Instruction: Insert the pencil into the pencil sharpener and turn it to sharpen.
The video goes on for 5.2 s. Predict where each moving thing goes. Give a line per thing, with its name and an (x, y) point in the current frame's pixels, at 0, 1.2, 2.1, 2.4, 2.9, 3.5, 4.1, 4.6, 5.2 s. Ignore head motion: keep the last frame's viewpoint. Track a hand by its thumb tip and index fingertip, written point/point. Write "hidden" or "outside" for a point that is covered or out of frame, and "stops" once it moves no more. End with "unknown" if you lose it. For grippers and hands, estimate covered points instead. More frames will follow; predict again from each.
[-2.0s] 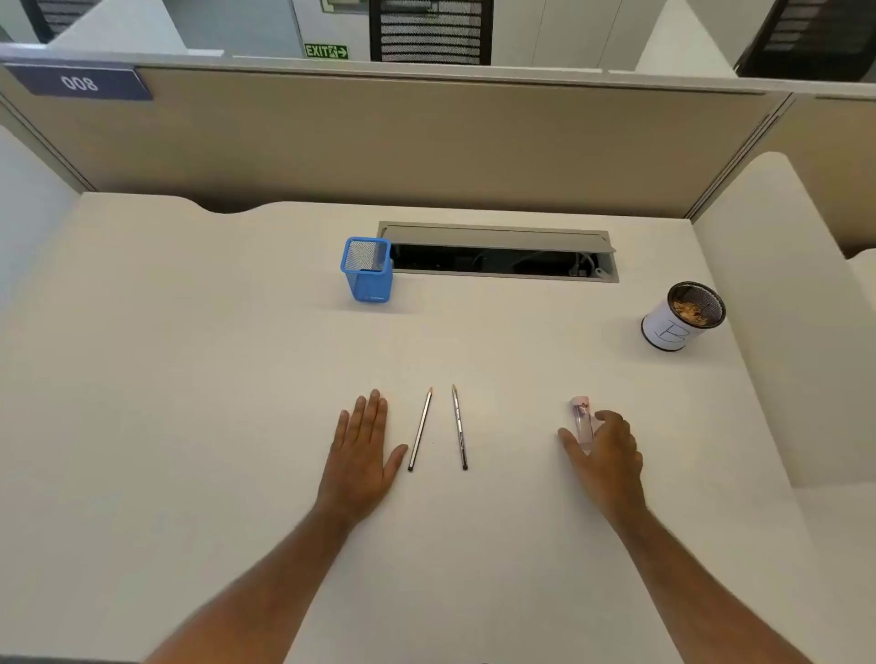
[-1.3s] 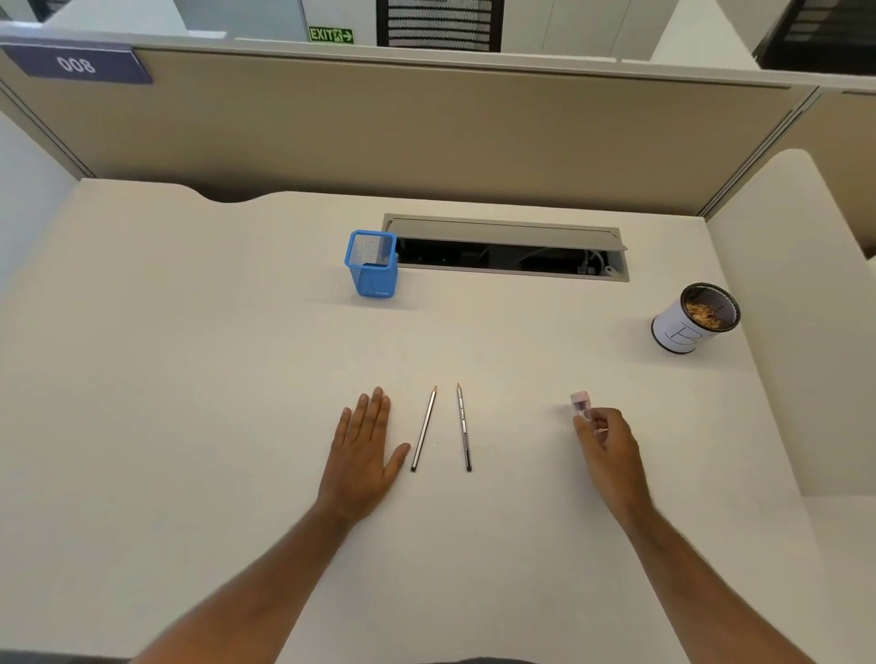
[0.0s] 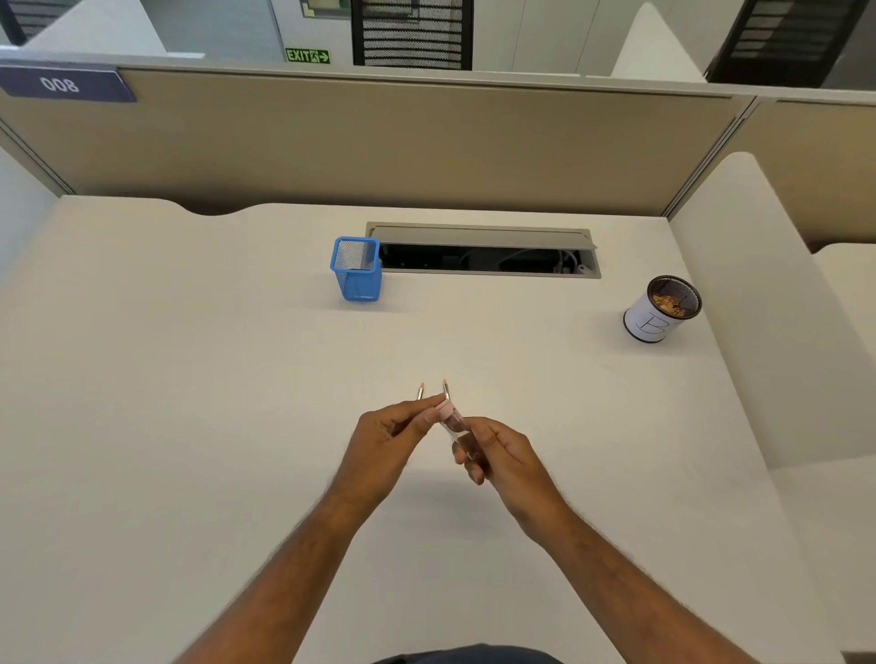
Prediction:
clear pencil sharpener with pink lid: (453, 422) (445, 419) (385, 410) (386, 413) (389, 415) (396, 430) (404, 432) stops
silver and black striped pencil: (446, 393) (446, 393) (448, 409) (452, 419) (470, 411) (477, 426) (482, 437) (483, 429) (489, 429)
left hand: (435, 408)/(445, 394) (449, 420)/(454, 400) (399, 405)/(395, 403) (396, 414)/(396, 396) (397, 420)/(395, 399) (406, 439)/(407, 418) (413, 443)/(418, 419) (410, 436)/(416, 414) (416, 433)/(423, 415)
right hand: (478, 421)/(449, 429) (463, 406)/(430, 422) (454, 437)/(470, 444) (470, 445)/(481, 447) (502, 426)/(492, 422) (500, 429)/(492, 422) (514, 417)/(506, 442) (515, 426)/(506, 428) (510, 433)/(508, 412)

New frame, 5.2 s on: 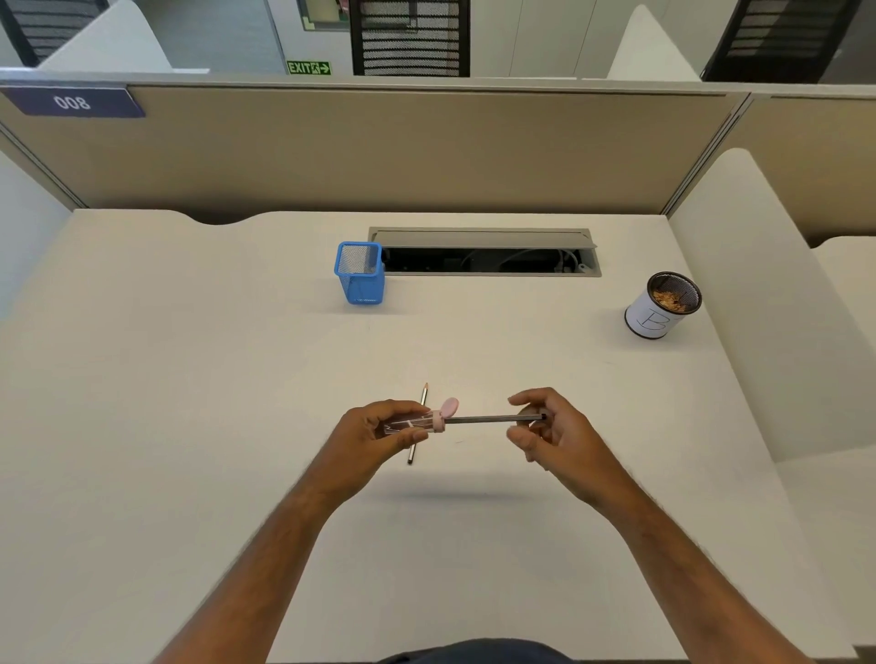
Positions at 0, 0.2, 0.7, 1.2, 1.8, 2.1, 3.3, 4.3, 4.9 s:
silver and black striped pencil: (489, 419) (488, 421) (489, 425) (487, 422) (485, 432) (483, 431) (480, 425) (486, 430) (484, 437)
right hand: (513, 429)/(510, 407) (519, 425)/(514, 417) (520, 410)/(525, 444) (521, 427)/(515, 416) (516, 417)/(521, 452) (512, 429)/(501, 418) (515, 432)/(512, 421) (515, 433)/(512, 430) (521, 422)/(504, 434)

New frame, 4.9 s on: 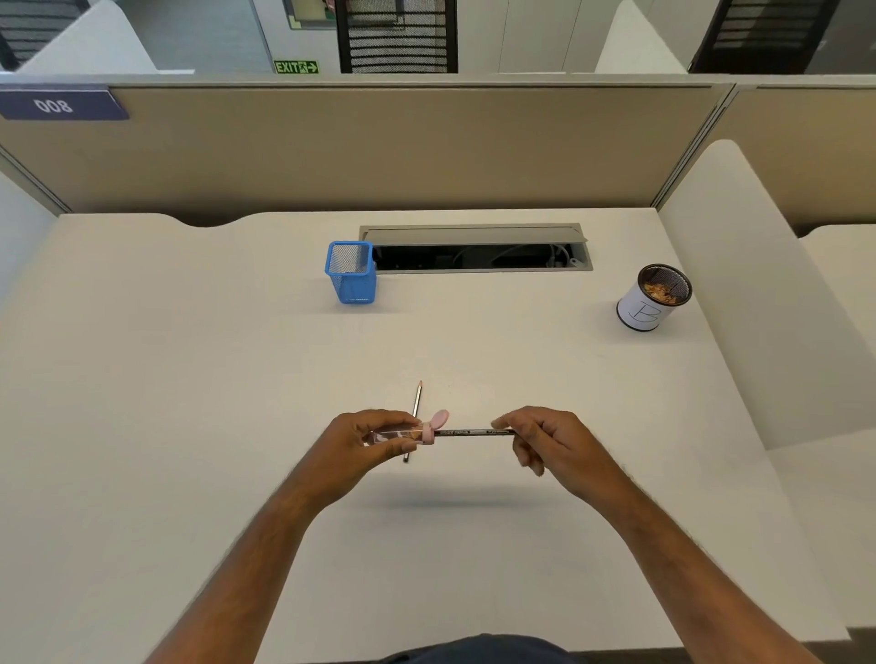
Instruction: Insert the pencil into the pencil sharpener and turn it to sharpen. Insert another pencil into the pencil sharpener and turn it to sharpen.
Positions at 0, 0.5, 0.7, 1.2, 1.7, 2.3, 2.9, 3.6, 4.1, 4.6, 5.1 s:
clear pencil sharpener with pink lid: (404, 434) (398, 431) (403, 434) (404, 435) (401, 440) (406, 439) (402, 444) (383, 435) (391, 444) (395, 440) (397, 438)
silver and black striped pencil: (478, 433) (473, 429) (478, 434) (479, 433) (476, 441) (481, 443) (477, 444) (490, 445) (499, 432) (512, 419) (503, 411)
left hand: (409, 441)/(416, 422) (407, 438)/(413, 419) (410, 441)/(416, 421) (414, 442)/(420, 424) (411, 447)/(419, 427) (416, 446)/(421, 426) (411, 452)/(416, 431) (393, 445)/(394, 423) (403, 452)/(401, 432) stops
right hand: (515, 417)/(498, 429) (514, 428)/(506, 431) (515, 423)/(513, 449) (512, 437)/(508, 432) (514, 424)/(503, 448) (515, 432)/(513, 458) (508, 443)/(507, 454) (523, 440)/(517, 468) (517, 451)/(522, 460) (518, 437)/(529, 447) (506, 427)/(522, 434)

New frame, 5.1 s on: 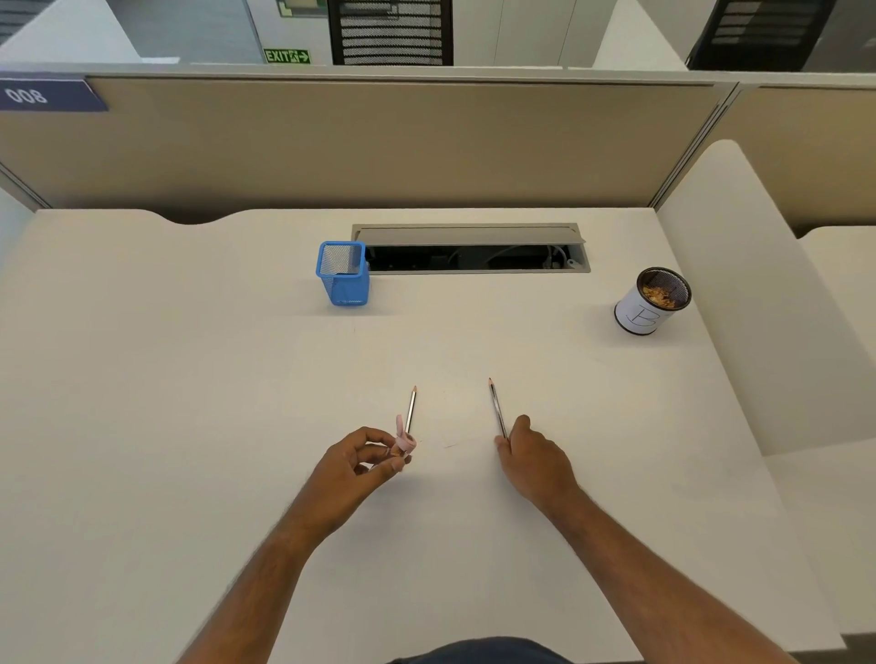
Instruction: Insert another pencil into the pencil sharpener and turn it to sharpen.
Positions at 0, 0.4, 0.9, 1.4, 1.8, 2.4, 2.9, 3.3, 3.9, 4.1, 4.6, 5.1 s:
clear pencil sharpener with pink lid: (391, 449) (395, 445) (384, 451) (371, 456) (371, 452) (380, 449) (385, 462) (384, 468) (389, 466) stops
silver and black striped pencil: (409, 424) (409, 424) (409, 424) (412, 427) (434, 436) (465, 457) (461, 462) (461, 475) stops
left hand: (401, 457)/(397, 449) (404, 452)/(399, 444) (395, 456)/(390, 447) (384, 461)/(380, 446) (383, 457)/(381, 442) (393, 448)/(394, 440) (398, 465)/(402, 455) (395, 476)/(404, 459) (401, 473)/(408, 458) stops
right hand: (502, 434)/(519, 441) (487, 436)/(519, 445) (430, 439)/(455, 455) (407, 434)/(425, 443) (441, 451)/(455, 455) (482, 460)/(482, 463) (482, 460)/(477, 454) (479, 457)/(475, 474) (486, 472)/(486, 473) (487, 467)/(484, 483) (482, 470)/(482, 471) (487, 452)/(481, 479)

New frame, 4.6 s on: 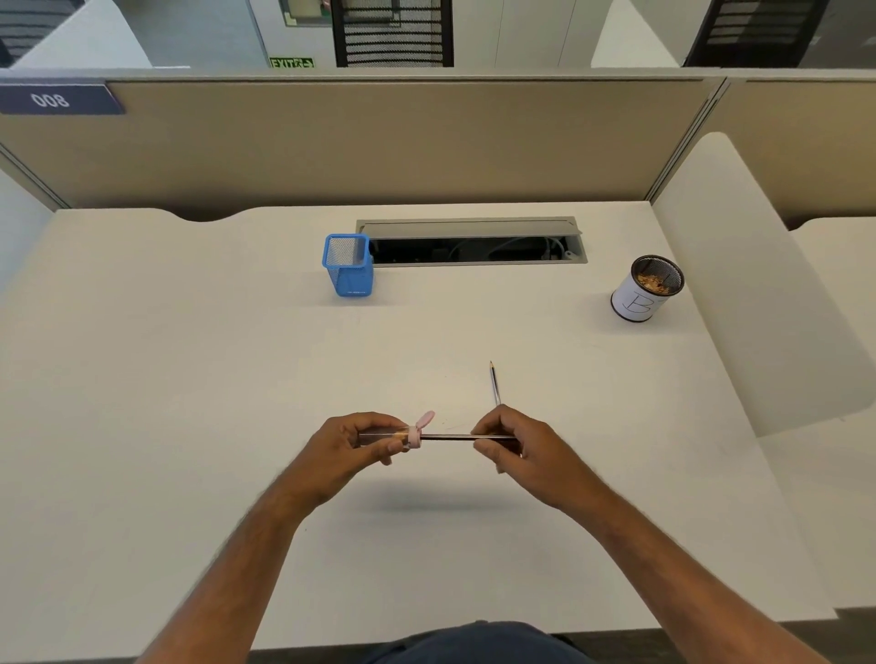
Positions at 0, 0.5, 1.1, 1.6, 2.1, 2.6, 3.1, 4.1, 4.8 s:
right hand: (480, 442)/(480, 442) (486, 426)/(480, 452) (482, 437)/(478, 452) (482, 438)/(483, 439) (489, 427)/(484, 454) (482, 443)/(475, 440) (489, 430)/(478, 445) (487, 440)/(484, 430) (491, 428)/(478, 430)

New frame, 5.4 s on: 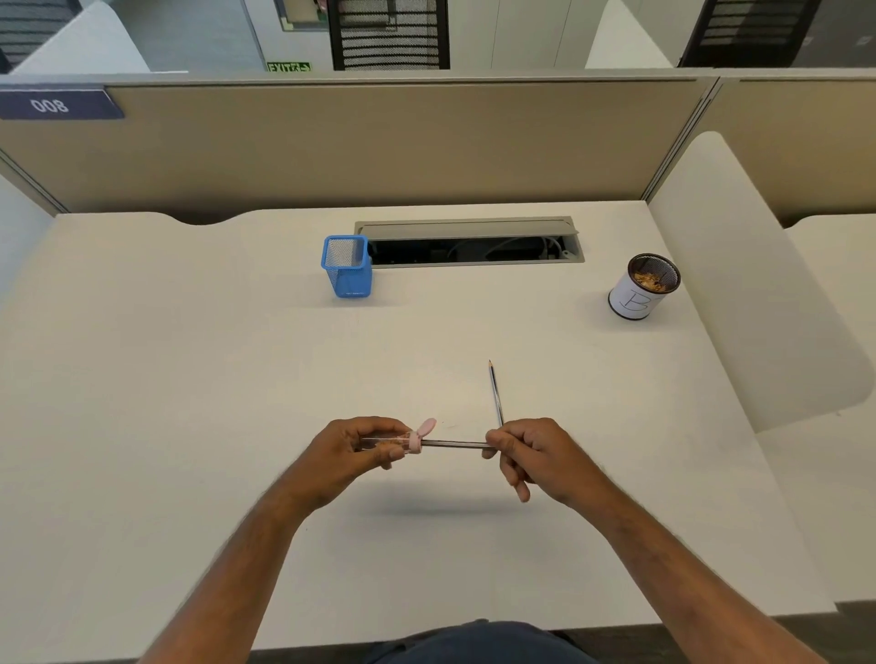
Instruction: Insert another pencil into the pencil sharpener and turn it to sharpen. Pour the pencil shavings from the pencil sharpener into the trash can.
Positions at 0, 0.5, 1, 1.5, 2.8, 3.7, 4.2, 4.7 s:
clear pencil sharpener with pink lid: (390, 442) (389, 439) (391, 444) (374, 438) (382, 434) (416, 430) (436, 430) (447, 438)
silver and black striped pencil: (461, 444) (460, 439) (463, 448) (481, 442) (466, 403) stops
left hand: (399, 449)/(408, 435) (398, 443)/(407, 432) (399, 456)/(407, 433) (385, 451)/(388, 428) (390, 448)/(384, 431) (414, 433)/(415, 413) (433, 430)/(431, 407) (443, 430)/(443, 411)
right hand: (494, 431)/(491, 459) (491, 445)/(490, 445) (492, 435)/(498, 471) (510, 438)/(511, 465) (466, 411)/(479, 415) (425, 452)/(436, 432) (430, 436)/(443, 431) (442, 451)/(458, 446)

